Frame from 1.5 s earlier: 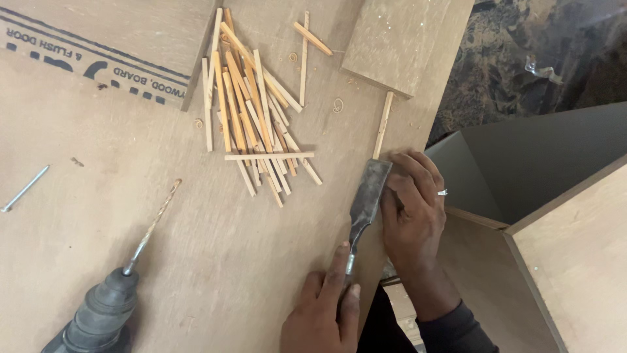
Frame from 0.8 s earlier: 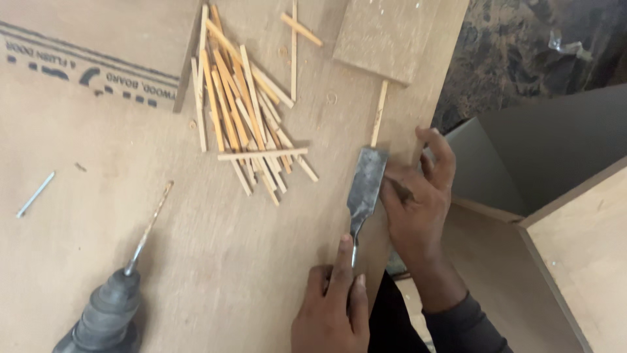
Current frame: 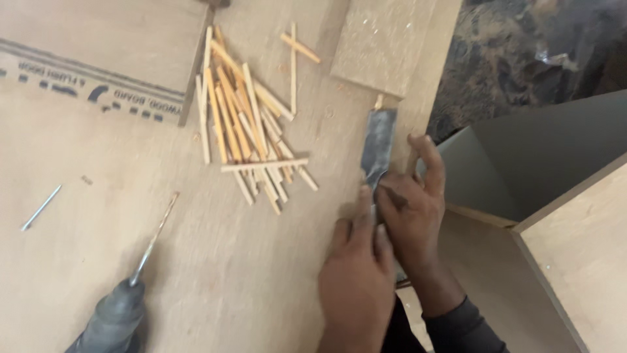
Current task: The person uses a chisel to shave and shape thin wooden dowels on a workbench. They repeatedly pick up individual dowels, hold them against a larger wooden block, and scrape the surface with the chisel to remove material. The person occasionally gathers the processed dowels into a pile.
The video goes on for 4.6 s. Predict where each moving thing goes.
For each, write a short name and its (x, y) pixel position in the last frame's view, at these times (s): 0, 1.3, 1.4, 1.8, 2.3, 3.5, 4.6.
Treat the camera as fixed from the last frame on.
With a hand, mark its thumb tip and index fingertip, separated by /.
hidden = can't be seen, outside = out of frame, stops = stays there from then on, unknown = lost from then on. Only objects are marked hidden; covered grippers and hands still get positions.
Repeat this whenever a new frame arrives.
steel chisel: (373, 179) (357, 218) (355, 221) (357, 223) (367, 194) (371, 181) (354, 209)
pale wooden dowel: (379, 103) (379, 123) (379, 125) (380, 126) (386, 113) (385, 104) (387, 132)
left hand: (383, 239)/(364, 195) (359, 275)/(343, 230) (359, 277)/(343, 229) (356, 282)/(338, 233) (366, 253)/(356, 210) (370, 246)/(359, 208) (354, 263)/(342, 220)
right hand: (379, 185)/(382, 187) (374, 188)/(373, 183) (376, 189)/(374, 179) (378, 184)/(380, 180) (385, 184)/(384, 184) (383, 186)/(384, 189) (372, 185)/(372, 171)

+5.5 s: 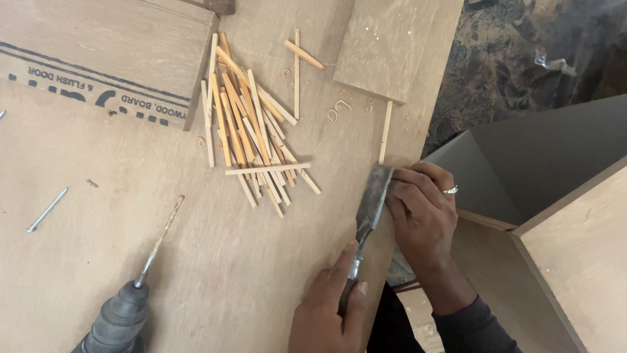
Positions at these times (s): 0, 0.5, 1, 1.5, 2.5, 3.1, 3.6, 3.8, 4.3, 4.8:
steel chisel: (364, 229) (371, 235) (381, 214) (386, 167) (362, 226) (368, 228) (376, 226) (384, 188) (381, 189) (388, 167)
pale wooden dowel: (385, 135) (384, 136) (384, 127) (384, 130) (385, 136) (384, 134) (382, 130) (385, 109) (383, 112) hidden
left hand: (358, 289)/(350, 242) (373, 293)/(361, 248) (395, 258)/(373, 210) (395, 226)/(375, 185) (366, 282)/(352, 239) (370, 283)/(356, 241) (384, 271)/(368, 226) (398, 241)/(375, 197) (396, 236)/(378, 192) (400, 219)/(380, 175)
right hand: (383, 189)/(387, 184) (391, 190)/(391, 187) (393, 193)/(393, 189) (390, 192)/(391, 190) (386, 195)/(380, 182) (387, 191)/(386, 181) (392, 188)/(395, 191) (393, 191)/(397, 193) (393, 188)/(396, 191) (392, 185)/(395, 186)

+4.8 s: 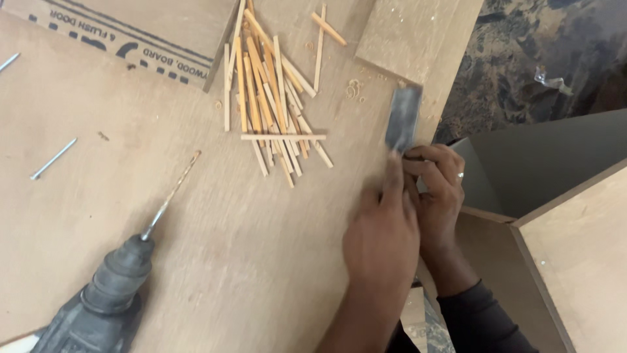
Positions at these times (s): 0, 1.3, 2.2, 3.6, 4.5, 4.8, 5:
steel chisel: (397, 150) (327, 167) (315, 179) (309, 230) (358, 229) (361, 218) (368, 207)
pale wooden dowel: hidden (386, 129) outside stops
pale wooden dowel: (319, 49) (319, 49) (319, 49) (303, 42) (381, 125) (382, 119) (384, 115)
orange wooden dowel: (328, 28) (328, 28) (373, 104) (268, 58) stops
left hand: (404, 200)/(388, 157) (333, 218)/(314, 178) (329, 225)/(305, 190) (323, 278)/(300, 237) (358, 289)/(342, 238) (362, 277)/(352, 225) (373, 264)/(362, 213)
right hand: (397, 170)/(401, 171) (398, 160)/(402, 141) (376, 122)/(383, 113) (309, 80)/(321, 88) (386, 180)/(388, 170) (383, 174)/(385, 172) (382, 173)/(385, 171)

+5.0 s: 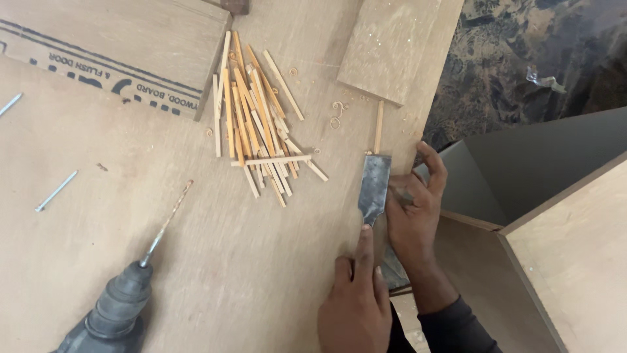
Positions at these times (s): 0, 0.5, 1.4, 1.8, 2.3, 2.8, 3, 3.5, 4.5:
steel chisel: (369, 218) (374, 190) (344, 204) (330, 237) (329, 239) (324, 234) stops
pale wooden dowel: (378, 130) (376, 111) (374, 129) (333, 71) outside outside outside hidden hidden
pale wooden dowel: (283, 85) (283, 85) (283, 85) (283, 85) (266, 89) (325, 139) (347, 144) (299, 112) hidden
left hand: (378, 274)/(364, 224) (390, 248)/(369, 205) (353, 261)/(335, 217) (339, 281)/(317, 244) (338, 284)/(314, 245) (337, 284)/(311, 246) (337, 284)/(311, 247) (336, 285)/(310, 246) (334, 283)/(307, 244)
right hand: (381, 184)/(383, 183) (379, 182)/(383, 181) (369, 183)/(378, 163) (370, 105)/(385, 104) (274, 96)/(289, 91) (332, 146)/(330, 149) (350, 151)/(350, 155) (313, 130)/(322, 119) (266, 138)/(276, 125)

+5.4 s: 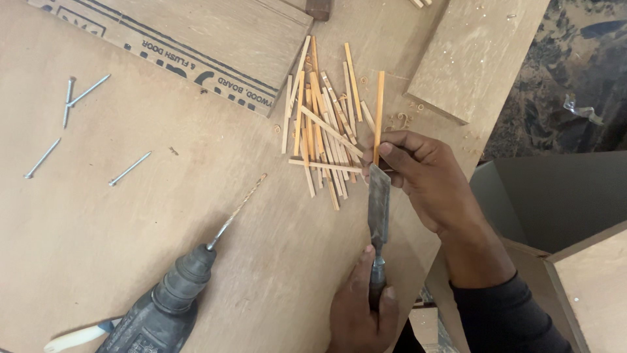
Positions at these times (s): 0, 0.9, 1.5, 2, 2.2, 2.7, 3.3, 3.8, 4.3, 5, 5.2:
steel chisel: (377, 240) (381, 239) (314, 248) (303, 248) (302, 245) (304, 240) (304, 237) (307, 237) stops
orange wooden dowel: (353, 81) (353, 81) (340, 63) outside outside outside outside stops
orange wooden dowel: (378, 118) outside stops
orange wooden dowel: hidden hidden hidden hidden hidden (312, 34) outside stops
orange wooden dowel: hidden hidden hidden hidden hidden hidden hidden hidden (276, 81) outside outside
left hand: (388, 290)/(365, 252) (390, 294)/(364, 248) (328, 295)/(303, 267) (320, 286)/(295, 266) (321, 286)/(294, 262) (324, 280)/(296, 255) (324, 278)/(295, 252) (326, 275)/(297, 247) stops
right hand: (384, 148)/(368, 149) (350, 120)/(353, 108) (360, 93)/(366, 90) (412, 34)/(411, 35) outside (349, 29)/(348, 32) (360, 76)/(372, 64) (341, 129)/(349, 119) (326, 96)/(316, 92) outside outside

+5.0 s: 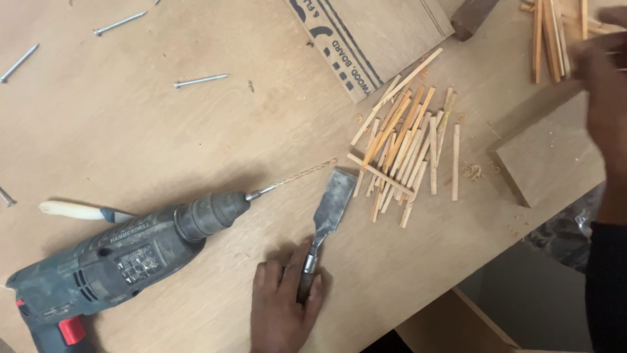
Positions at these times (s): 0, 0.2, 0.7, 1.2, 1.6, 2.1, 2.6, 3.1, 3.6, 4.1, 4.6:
steel chisel: (319, 235) (319, 236) (319, 237) (317, 236) (320, 239) (319, 237) (318, 238) (317, 237) (319, 236) (312, 235) (404, 303)
orange wooden dowel: (593, 24) (586, 36) (575, 75) (575, 75) (575, 75) (575, 75) (575, 75) (575, 75) (575, 75) hidden hidden
tan wooden dowel: hidden hidden hidden hidden hidden (371, 155) (395, 143) (400, 157) (381, 219) (347, 251) (347, 251)
pale wooden dowel: (380, 175) (380, 175) (380, 175) (380, 175) (380, 175) (380, 175) (380, 175) (380, 175) (380, 175) (386, 171) (501, 241)
left hand: (319, 280)/(306, 241) (321, 280)/(306, 241) (319, 281)/(305, 243) (321, 281)/(305, 242) (321, 283)/(306, 243) (320, 281)/(306, 242) (319, 282)/(306, 244) (318, 283)/(303, 243) (317, 282)/(305, 243) (313, 286)/(301, 243) (373, 352)/(379, 306)
right hand: (574, 49)/(585, 23) (550, 61)/(569, 45) (414, 116)/(403, 107) (421, 128)/(403, 117) (421, 151)/(398, 136) (384, 197)/(383, 181) (407, 138)/(395, 137) (415, 157)/(405, 150) (384, 219)/(384, 212) (403, 173)/(406, 159) (466, 257)/(477, 260)

